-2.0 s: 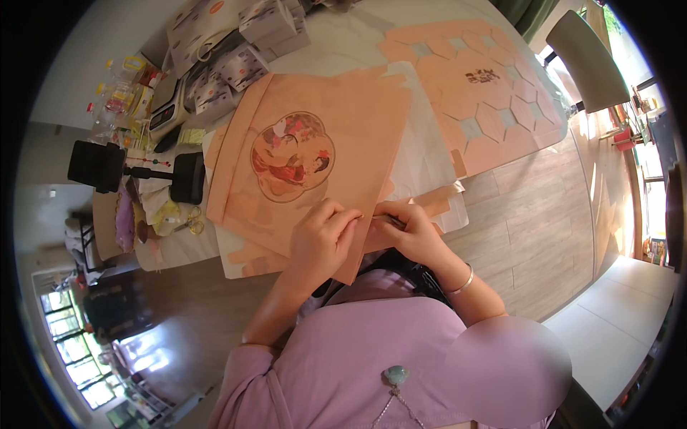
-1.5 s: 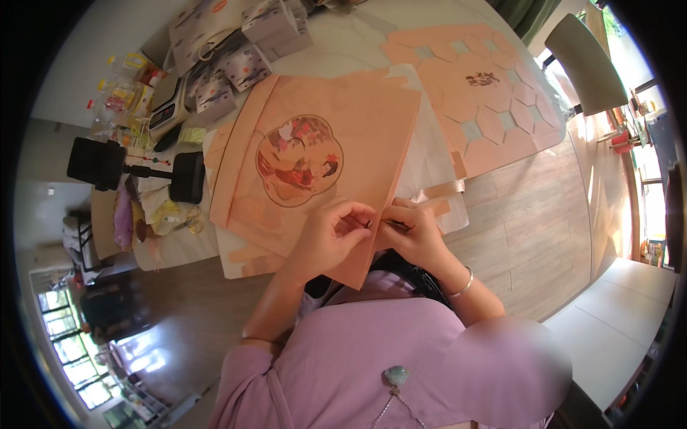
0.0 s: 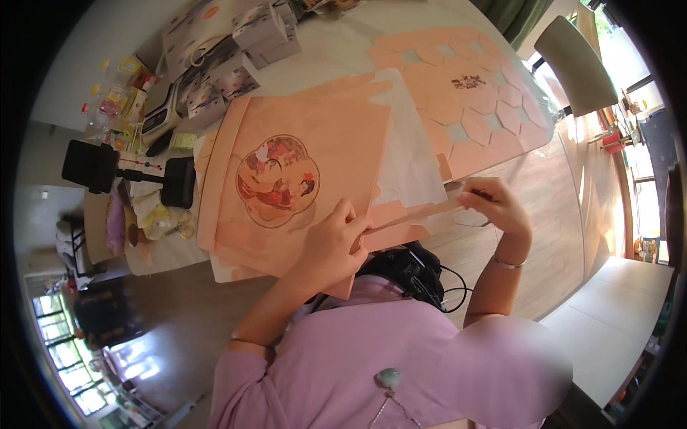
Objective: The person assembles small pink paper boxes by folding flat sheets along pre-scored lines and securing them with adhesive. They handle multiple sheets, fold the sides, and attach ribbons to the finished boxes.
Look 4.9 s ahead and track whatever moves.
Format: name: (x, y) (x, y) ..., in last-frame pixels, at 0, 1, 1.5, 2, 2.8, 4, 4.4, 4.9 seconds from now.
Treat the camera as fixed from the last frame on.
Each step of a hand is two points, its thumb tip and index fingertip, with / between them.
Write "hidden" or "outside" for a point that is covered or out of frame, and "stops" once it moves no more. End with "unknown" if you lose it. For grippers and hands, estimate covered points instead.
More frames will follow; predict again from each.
pink satin ribbon handle: (419, 214) (473, 202) (411, 210) (408, 216) (438, 195) stops
pink satin ribbon handle: (479, 196) (513, 216) (399, 146) (397, 144) (407, 149) (398, 162) (398, 161) hidden
left hand: (362, 243)/(368, 228) (371, 232)/(362, 230) (376, 183)/(350, 159) (373, 182)/(354, 142) (354, 171)/(348, 152) (339, 173)/(341, 161) (338, 165)/(333, 162) (342, 179)/(339, 170)
right hand: (461, 196)/(467, 205) (567, 190)/(565, 167) (404, 168)/(401, 160) (393, 167)/(394, 167) (371, 167)/(369, 163) (349, 174)/(346, 167) (358, 172)/(354, 160) (358, 172)/(357, 165)

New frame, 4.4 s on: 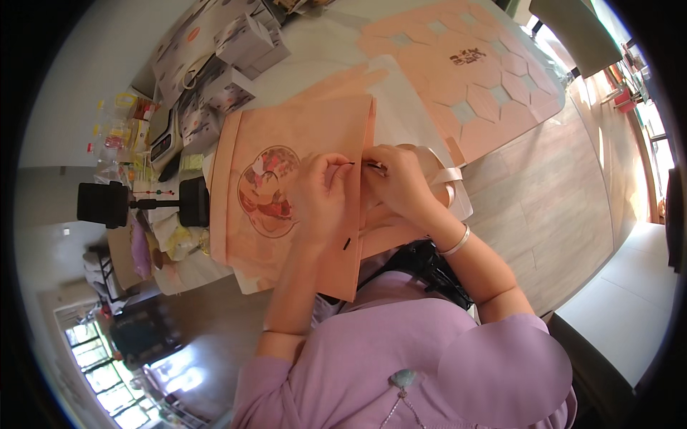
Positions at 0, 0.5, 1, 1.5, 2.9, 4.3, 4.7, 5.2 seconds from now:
pink printed paper gift bag: (294, 195) (296, 194) (300, 196) (300, 197) (298, 196) (298, 197) (287, 207) (326, 52)
pink satin ribbon handle: (449, 176) (449, 177) (449, 177) (450, 177) (449, 178) (406, 131) (337, 187) (403, 172)
pink satin ribbon handle: (406, 151) hidden hidden hidden (389, 167) (455, 182) hidden hidden
left hand: (344, 164)/(339, 161) (351, 177)/(347, 169) (360, 177)/(359, 165) (359, 172)/(358, 166) (351, 181)/(353, 170) (381, 216)/(382, 220) (291, 254)/(298, 241) unknown
right hand: (366, 168)/(360, 156) (366, 169)/(364, 161) (375, 166)/(369, 165) (374, 167)/(367, 164) (371, 167)/(367, 169) (442, 137)/(420, 112) (385, 175)/(355, 156) (496, 87)/(483, 91)

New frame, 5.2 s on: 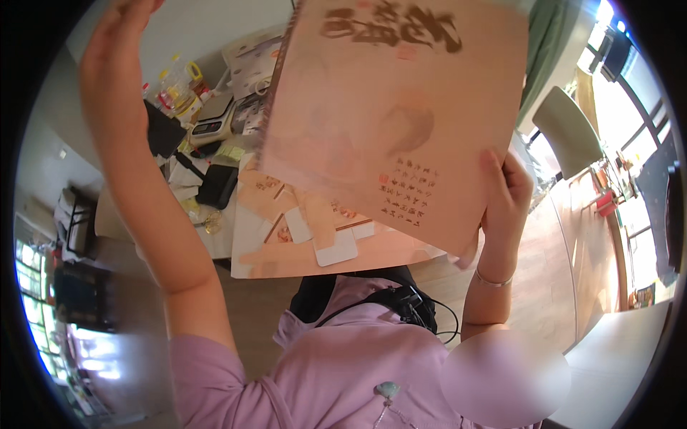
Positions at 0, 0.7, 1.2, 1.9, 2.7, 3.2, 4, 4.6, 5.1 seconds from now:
pink printed paper gift bag: (397, 113) (380, 181) (379, 177) (391, 179) (394, 177) (389, 174) (389, 175) (385, 170) (379, 175)
pink satin ribbon handle: (411, 211) (463, 220) stops
pink satin ribbon handle: hidden (439, 234) (438, 231) (431, 246) (419, 228) (453, 250) (451, 251) stops
left hand: (155, 3)/outside (405, 262)/(410, 239) (424, 258)/(428, 249) (410, 262)/(401, 238) (384, 230)/(403, 209) (377, 218)/(399, 200) (379, 224)/(398, 206) (394, 217)/(402, 206) (391, 214)/(389, 217)
right hand: (482, 149)/(475, 152) (458, 228)/(451, 229) (437, 229)/(416, 227) (431, 244)/(430, 241) (417, 228)/(418, 223) (408, 220)/(411, 216) (404, 221)/(406, 221) (402, 225)/(400, 216) (407, 217)/(402, 224)

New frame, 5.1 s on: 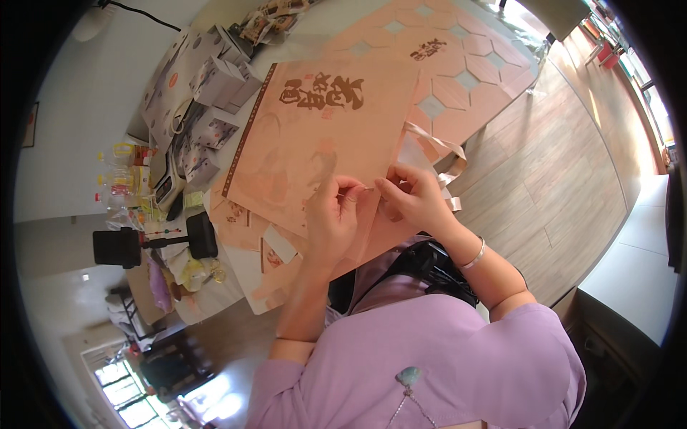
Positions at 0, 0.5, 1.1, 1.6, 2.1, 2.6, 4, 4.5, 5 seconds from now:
pink satin ribbon handle: (453, 204) (453, 203) (454, 205) (455, 203) (449, 198) (422, 193) (450, 191) (481, 215) (457, 201)
left hand: (360, 187)/(359, 191) (366, 197)/(368, 188) (382, 202)/(377, 191) (377, 214)/(374, 196) (372, 212)/(367, 193) (417, 209)/(412, 206) (386, 204)/(384, 202) (400, 194)/(399, 184) (390, 145)/(388, 125)
right hand: (381, 181)/(381, 190) (381, 194)/(374, 193) (388, 198)/(383, 196) (391, 206)/(380, 202) (393, 213)/(392, 216) (426, 176)/(412, 176) (502, 165)/(504, 194) (571, 148)/(557, 159) (462, 138)/(458, 137)

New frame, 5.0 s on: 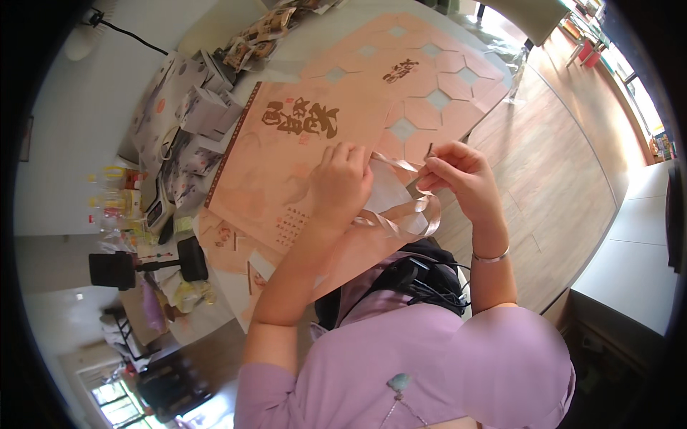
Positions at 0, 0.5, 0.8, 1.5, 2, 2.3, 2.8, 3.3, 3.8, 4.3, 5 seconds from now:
pink printed paper gift bag: (295, 172) (287, 165) (282, 168) (285, 170) (285, 171) (288, 173) (291, 175) (295, 177) (298, 175) (316, 153) (312, 157)
pink satin ribbon handle: (429, 220) (385, 242) (377, 240) (384, 247) (386, 248) (391, 250) (385, 247) (387, 247) (389, 249) (401, 250) (395, 252)
left hand: (365, 168)/(362, 150) (318, 150)/(318, 129) (313, 158)/(315, 133) (319, 162)/(326, 136) (325, 165)/(330, 139) (337, 162)/(337, 140) (345, 145)/(343, 146) (352, 149)/(353, 148) (365, 182)/(365, 148) (362, 191)/(361, 173) (369, 189)/(368, 179)
right hand: (431, 159)/(428, 159) (355, 150)/(351, 141) (335, 152)/(334, 142) (343, 156)/(343, 151) (346, 156)/(345, 154) (348, 153)/(344, 148) (366, 158)/(365, 159) (369, 160)/(360, 159) (378, 163)/(376, 167) (400, 180)/(395, 182) (389, 165)/(381, 164)

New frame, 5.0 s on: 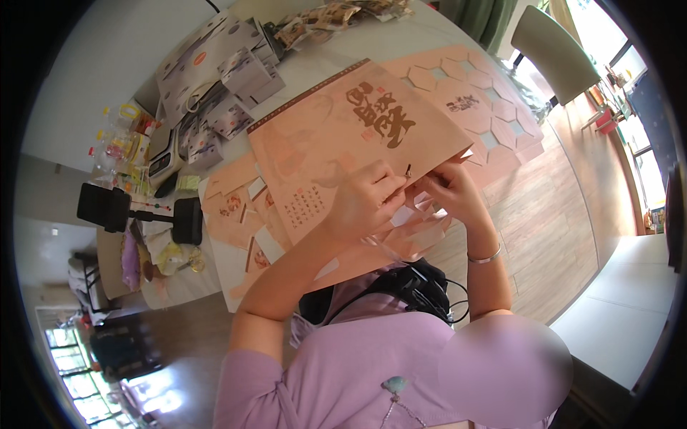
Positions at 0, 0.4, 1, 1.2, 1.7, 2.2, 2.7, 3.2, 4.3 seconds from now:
left hand: (401, 193)/(404, 183) (402, 190)/(404, 181) (403, 172)/(408, 165) (398, 178)/(399, 171) (391, 175)/(401, 171) (391, 174)/(396, 170) (398, 177)/(395, 170) (387, 182)/(392, 178) (398, 161)/(399, 153)
right hand: (421, 177)/(413, 174) (424, 185)/(416, 185) (409, 180)/(402, 177) (406, 183)/(399, 178) (403, 183)/(397, 178) (402, 178)/(397, 177) (403, 178)/(397, 178) (398, 181)/(394, 183) (412, 164)/(404, 163)

